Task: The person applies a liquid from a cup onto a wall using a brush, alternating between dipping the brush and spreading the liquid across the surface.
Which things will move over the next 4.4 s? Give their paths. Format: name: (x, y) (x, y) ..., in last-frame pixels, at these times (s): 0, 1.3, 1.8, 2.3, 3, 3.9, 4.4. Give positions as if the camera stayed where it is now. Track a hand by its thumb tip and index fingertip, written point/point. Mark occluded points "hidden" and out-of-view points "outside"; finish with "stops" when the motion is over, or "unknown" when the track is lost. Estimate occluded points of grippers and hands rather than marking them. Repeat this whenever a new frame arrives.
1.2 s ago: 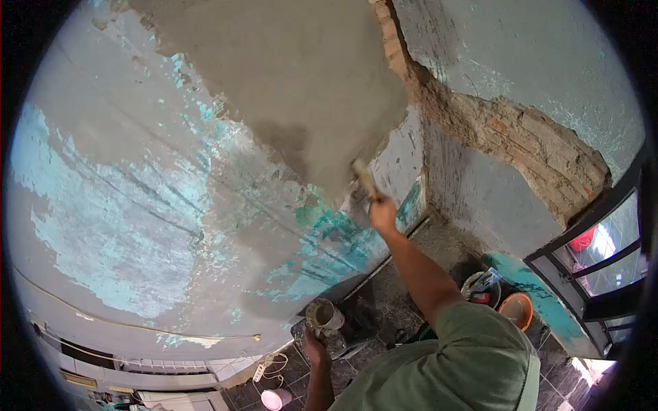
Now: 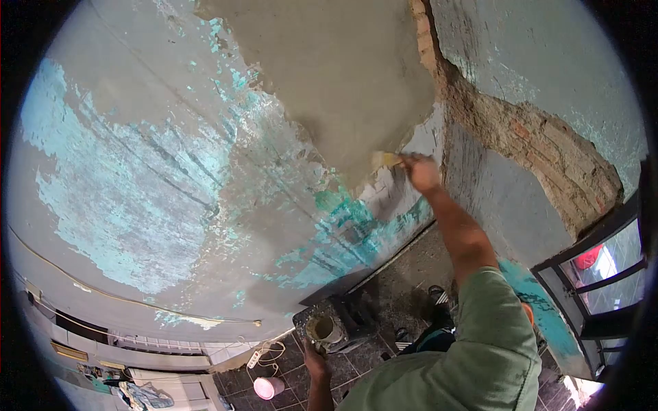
yellow paintbrush: (392, 160) (419, 65) (417, 89) (431, 130) hidden (426, 328) (465, 353)
white mug: (325, 331) (357, 284) (352, 289) (343, 295) hidden (389, 342) (440, 333)
left hand: (304, 338)/(316, 341) (338, 294)/(346, 290) (334, 298)/(344, 297) (326, 303)/(336, 302) (324, 318)/(330, 317) (379, 350)/(376, 344) (431, 342)/(420, 335)
right hand: (409, 165)/(404, 158) (436, 85)/(436, 82) (428, 109)/(427, 107) (430, 147)/(427, 148) (434, 273)/(438, 273) (444, 332)/(441, 324) (493, 347)/(495, 343)

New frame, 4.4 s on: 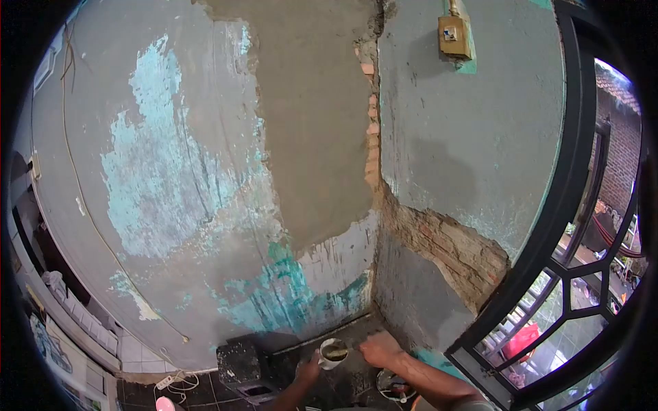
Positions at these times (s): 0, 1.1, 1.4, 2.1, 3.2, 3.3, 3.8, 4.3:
yellow paintbrush: (342, 352) (357, 306) (335, 275) (289, 77) (285, 142) (293, 178) (279, 116) (275, 93)
white mug: (332, 354) (343, 318) (319, 296) (261, 310) (268, 322) (272, 325) (269, 317) (269, 326)
left hand: (322, 356)/(316, 355) (325, 311)/(332, 322) (302, 290)/(307, 300) (256, 313)/(255, 311) (256, 319)/(264, 325) (260, 323)/(267, 328) (262, 320)/(261, 320) (262, 328)/(260, 323)
right hand: (366, 352)/(369, 353) (377, 314)/(378, 307) (347, 282)/(347, 277) (311, 83)/(299, 75) (292, 164)/(291, 146) (301, 198)/(297, 181) (289, 103)/(288, 101) (289, 113)/(282, 100)

